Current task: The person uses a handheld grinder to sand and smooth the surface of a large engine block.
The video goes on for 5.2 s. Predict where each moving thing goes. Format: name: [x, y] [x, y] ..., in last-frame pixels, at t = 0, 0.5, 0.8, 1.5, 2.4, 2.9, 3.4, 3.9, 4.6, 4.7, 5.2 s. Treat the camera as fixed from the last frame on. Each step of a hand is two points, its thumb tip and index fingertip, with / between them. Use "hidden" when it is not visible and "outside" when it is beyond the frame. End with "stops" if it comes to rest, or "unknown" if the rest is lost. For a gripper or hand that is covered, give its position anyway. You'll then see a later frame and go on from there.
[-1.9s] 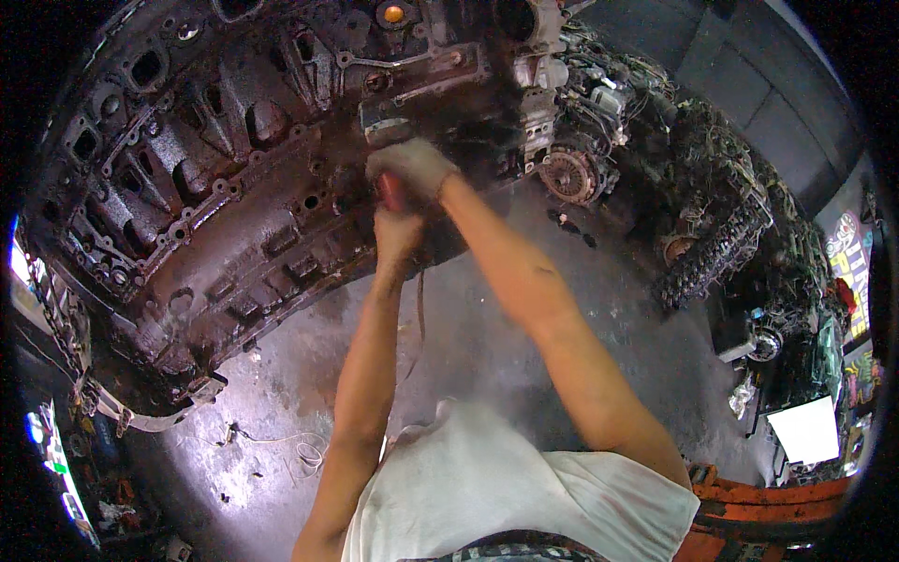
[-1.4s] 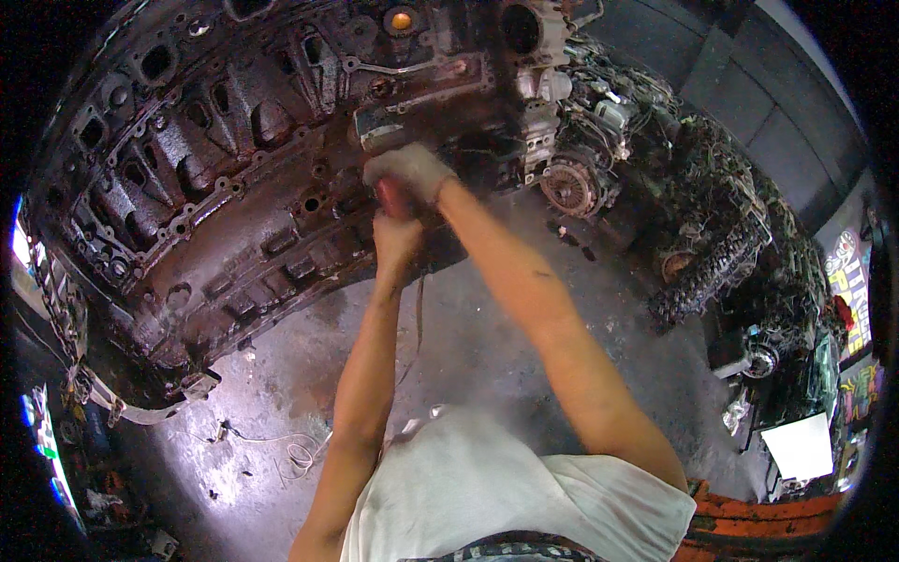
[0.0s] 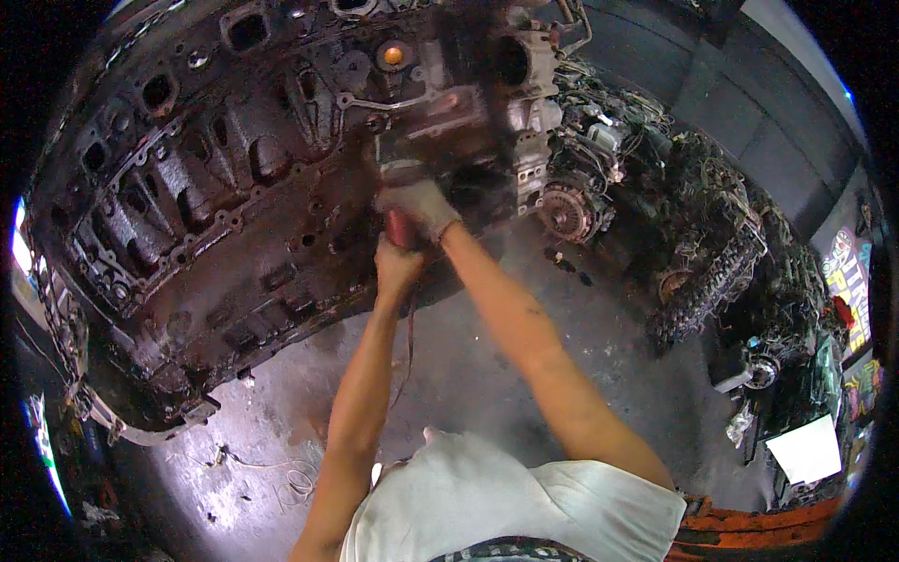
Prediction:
red and grey corded angle grinder: [400, 208] [407, 193] [409, 191] [358, 223] [260, 278] [220, 299] [234, 298] [197, 319] [171, 345] [176, 339] [220, 347]
left hand: [429, 246]/[400, 231] [433, 229]/[408, 213] [426, 230]/[406, 213] [401, 259]/[384, 255] [305, 306]/[297, 309] [265, 329]/[262, 338] [279, 326]/[273, 332] [247, 347]/[236, 345] [211, 379]/[208, 372] [222, 373]/[217, 364] [252, 386]/[223, 361]
right hand: [380, 197]/[385, 196] [392, 186]/[398, 185] [394, 180]/[394, 180] [342, 221]/[348, 221] [244, 281]/[250, 281] [212, 302]/[215, 301] [215, 301]/[232, 294] [183, 338]/[204, 321] [158, 356]/[175, 342] [163, 350]/[181, 335] [201, 358]/[213, 348]

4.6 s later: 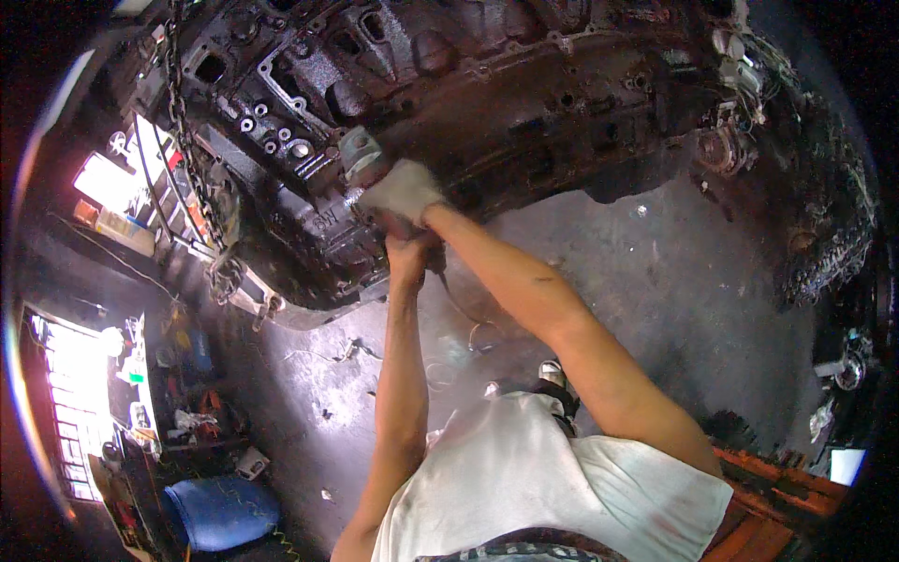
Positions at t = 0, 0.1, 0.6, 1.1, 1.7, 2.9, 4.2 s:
red and grey corded angle grinder: [384, 195] [391, 189] [450, 198] [467, 214] [415, 248] [359, 249] [324, 223]
left hand: [434, 233]/[428, 226] [447, 228]/[437, 219] [483, 242]/[443, 218] [501, 263]/[444, 229] [465, 276]/[436, 259] [419, 286]/[403, 274] [379, 254]/[372, 247]
right hand: [367, 205]/[385, 193] [377, 197]/[396, 185] [429, 207]/[440, 200] [450, 223]/[454, 224] [407, 263]/[418, 253] [358, 266]/[362, 243] [317, 239]/[327, 221]

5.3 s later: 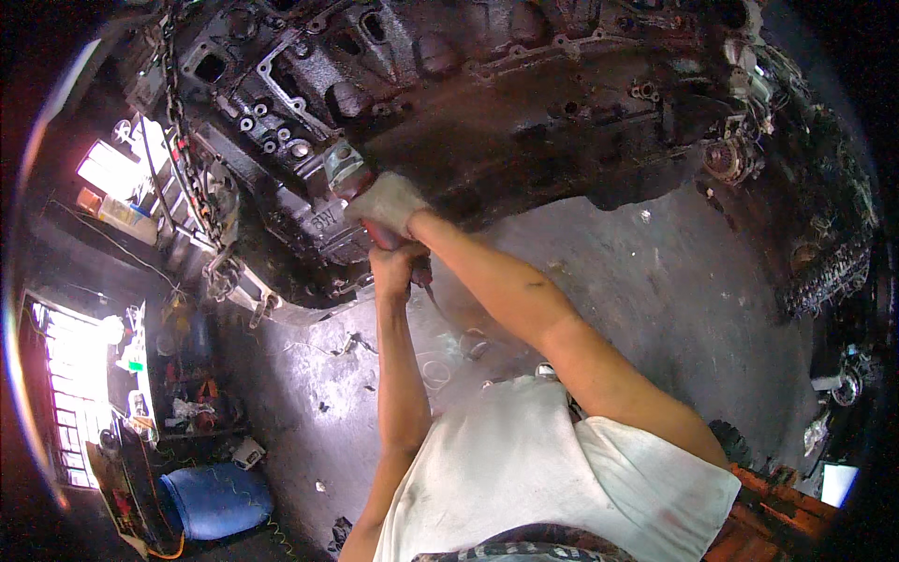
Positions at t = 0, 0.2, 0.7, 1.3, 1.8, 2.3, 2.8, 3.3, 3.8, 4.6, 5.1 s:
red and grey corded angle grinder: [365, 202] [374, 195] [394, 188] [383, 187] [401, 180] [425, 178] [453, 155] [477, 150] [439, 198] [429, 207] [486, 214]
left hand: [422, 241]/[418, 241] [433, 234]/[427, 235] [445, 229]/[443, 228] [436, 233]/[434, 230] [453, 225]/[448, 223] [485, 217]/[480, 217] [504, 206]/[496, 201] [530, 201]/[519, 202] [483, 251]/[473, 229] [479, 259]/[466, 238] [512, 265]/[504, 245]
right hand: [353, 215]/[368, 199] [361, 203]/[378, 194] [373, 197]/[390, 185] [366, 194]/[380, 185] [384, 187]/[402, 177] [418, 178]/[434, 167] [433, 173]/[442, 158] [461, 153]/[465, 149] [426, 214]/[445, 206] [427, 220]/[445, 214] [472, 233]/[482, 221]

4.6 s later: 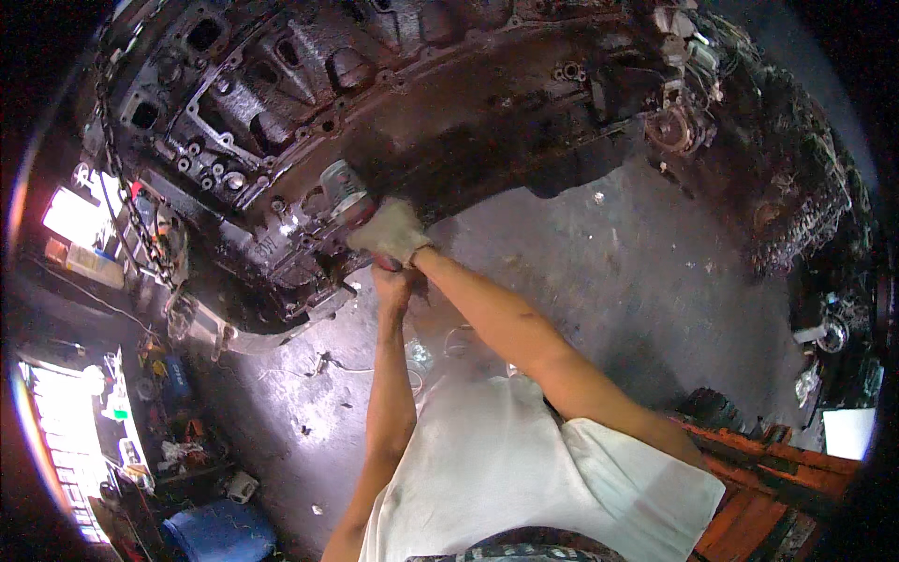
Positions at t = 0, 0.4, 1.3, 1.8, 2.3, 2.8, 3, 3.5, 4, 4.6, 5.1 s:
red and grey corded angle grinder: [364, 221] [422, 219] [412, 248] [405, 250] [366, 282] [361, 283] [381, 270] [416, 241] [467, 212] [506, 199] [540, 178]
left hand: [420, 265]/[406, 245] [454, 266]/[444, 248] [449, 283]/[435, 268] [441, 289]/[422, 270] [414, 315]/[397, 297] [405, 319]/[388, 302] [420, 310]/[401, 289] [454, 283]/[437, 263] [485, 262]/[470, 235] [518, 245]/[504, 224] [539, 230]/[525, 202]
right hand: [361, 234]/[379, 225] [410, 240]/[420, 227] [406, 268]/[411, 251] [395, 269]/[403, 252] [357, 294]/[366, 277] [352, 297]/[359, 279] [370, 287]/[376, 265] [408, 254]/[418, 235] [445, 234]/[453, 216] [487, 204]/[498, 194] [529, 180]/[535, 170]

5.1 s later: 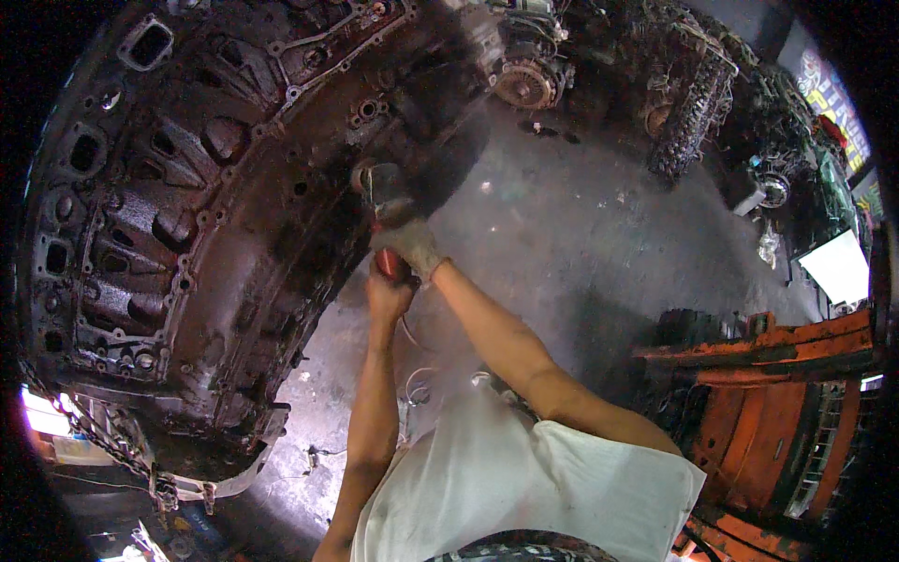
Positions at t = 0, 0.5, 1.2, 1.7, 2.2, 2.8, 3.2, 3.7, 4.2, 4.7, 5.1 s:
red and grey corded angle grinder: [391, 228] [409, 207] [412, 182] [402, 189] [398, 191] [397, 182] [379, 201] [367, 209] [369, 204] [381, 189] [409, 170]
left hand: [415, 276]/[391, 255] [429, 257]/[402, 236] [433, 236]/[407, 214] [430, 240]/[403, 219] [428, 244]/[400, 221] [421, 241]/[396, 220] [405, 256]/[377, 233] [399, 261]/[377, 246] [397, 257]/[368, 234] [413, 244]/[388, 220] [426, 229]/[401, 202]
right hand: [376, 242]/[381, 225] [394, 217]/[399, 210] [397, 191]/[404, 181] [387, 197]/[392, 185] [381, 197]/[390, 191] [376, 191]/[382, 183] [366, 213]/[369, 205] [351, 225]/[356, 202] [350, 213]/[360, 204] [371, 194]/[375, 184] [388, 185]/[393, 176]

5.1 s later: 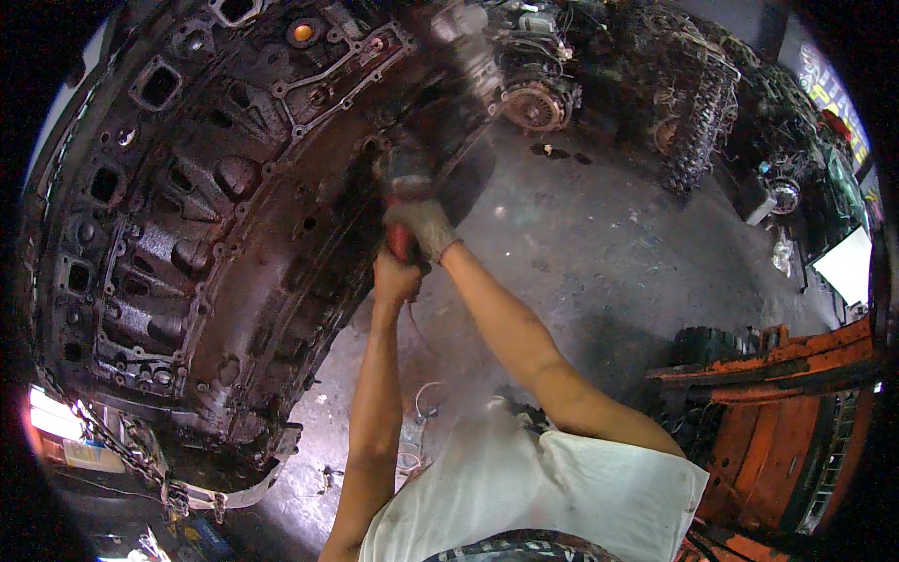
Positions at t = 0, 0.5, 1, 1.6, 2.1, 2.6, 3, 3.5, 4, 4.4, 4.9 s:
red and grey corded angle grinder: [403, 209] [394, 205] [391, 211] [353, 274] [331, 310] [357, 294] [354, 288] [357, 281] [352, 294] [354, 305] [358, 307]
left hand: [423, 265]/[398, 240] [411, 256]/[388, 239] [405, 265]/[382, 246] [391, 317]/[363, 296] [370, 347]/[342, 327] [389, 337]/[368, 320] [390, 329]/[363, 305] [386, 330]/[363, 306] [387, 336]/[361, 312] [387, 345]/[370, 329] [382, 346]/[363, 330]
right hand: [384, 225]/[389, 215] [375, 220]/[380, 207] [368, 220]/[376, 216] [335, 290]/[342, 276] [316, 327]/[322, 309] [345, 304]/[354, 292] [343, 300]/[356, 288] [337, 294]/[350, 279] [339, 304]/[351, 291] [334, 317]/[344, 302] [339, 326]/[348, 308]

